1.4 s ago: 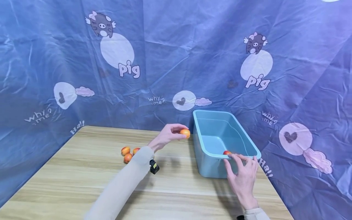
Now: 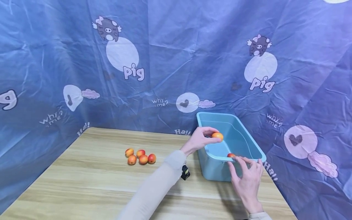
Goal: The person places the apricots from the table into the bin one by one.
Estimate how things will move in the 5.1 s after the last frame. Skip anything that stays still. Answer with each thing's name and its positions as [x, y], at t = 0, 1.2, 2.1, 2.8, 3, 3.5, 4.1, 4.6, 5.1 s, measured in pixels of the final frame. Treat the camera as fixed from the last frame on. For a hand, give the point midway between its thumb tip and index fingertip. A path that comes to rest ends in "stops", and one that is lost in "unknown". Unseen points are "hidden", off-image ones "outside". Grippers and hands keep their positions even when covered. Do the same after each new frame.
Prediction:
left hand: [225, 138] [227, 136] [200, 139] [171, 140] [165, 140] [152, 139] [133, 142] [132, 151] [133, 154]

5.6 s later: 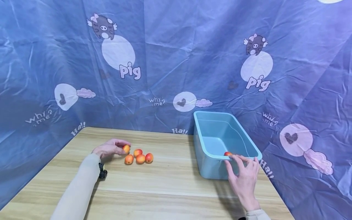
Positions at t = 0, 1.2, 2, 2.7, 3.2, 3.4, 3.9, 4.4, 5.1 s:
orange-red apricot: [126, 149] [135, 141] [144, 136] [161, 133] [171, 133] [177, 134] [187, 133] [196, 134] [209, 135]
left hand: [129, 151] [138, 141] [147, 136] [165, 133] [175, 134] [181, 135] [192, 134] [201, 136] [214, 137]

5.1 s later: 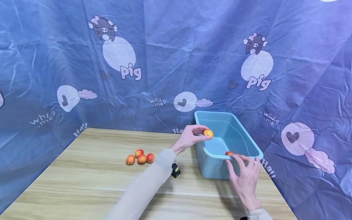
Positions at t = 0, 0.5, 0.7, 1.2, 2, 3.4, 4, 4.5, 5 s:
orange-red apricot: [208, 134] [213, 135] [213, 135] [214, 135] [211, 148] hidden hidden hidden hidden
left hand: [214, 135] [219, 136] [219, 136] [220, 136] [216, 134] [178, 131] [158, 139] [145, 141] [134, 148]

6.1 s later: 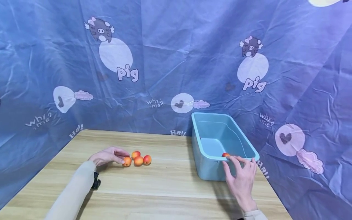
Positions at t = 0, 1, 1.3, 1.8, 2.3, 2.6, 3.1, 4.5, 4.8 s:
orange-red apricot: [127, 161] [127, 161] [126, 160] [129, 153] [136, 148] [139, 145] [148, 145] [178, 139] [185, 138]
left hand: [128, 160] [131, 163] [130, 162] [133, 153] [139, 147] [143, 145] [153, 146] [184, 139] [190, 138]

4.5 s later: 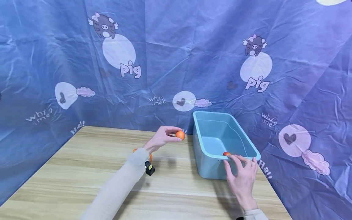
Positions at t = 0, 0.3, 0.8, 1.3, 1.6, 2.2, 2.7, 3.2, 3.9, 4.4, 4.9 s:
orange-red apricot: [180, 136] [187, 135] [199, 137] [205, 137] [207, 137] [209, 137] hidden hidden hidden hidden hidden
left hand: [185, 137] [192, 136] [204, 138] [211, 138] [213, 137] [216, 138] [215, 138] [209, 138] [185, 137] [168, 135] [153, 134]

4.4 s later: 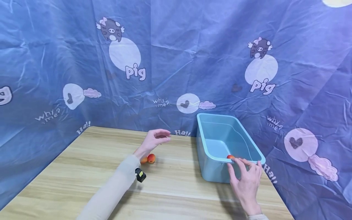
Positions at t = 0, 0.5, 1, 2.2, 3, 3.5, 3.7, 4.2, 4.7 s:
orange-red apricot: [141, 154] [141, 154] [141, 154] [140, 151] [140, 151] [139, 147] [140, 145] [147, 141] [157, 138]
left hand: [173, 137] [158, 136] [149, 141] [144, 152] [143, 152] [143, 148] [144, 147] [151, 142] [162, 140]

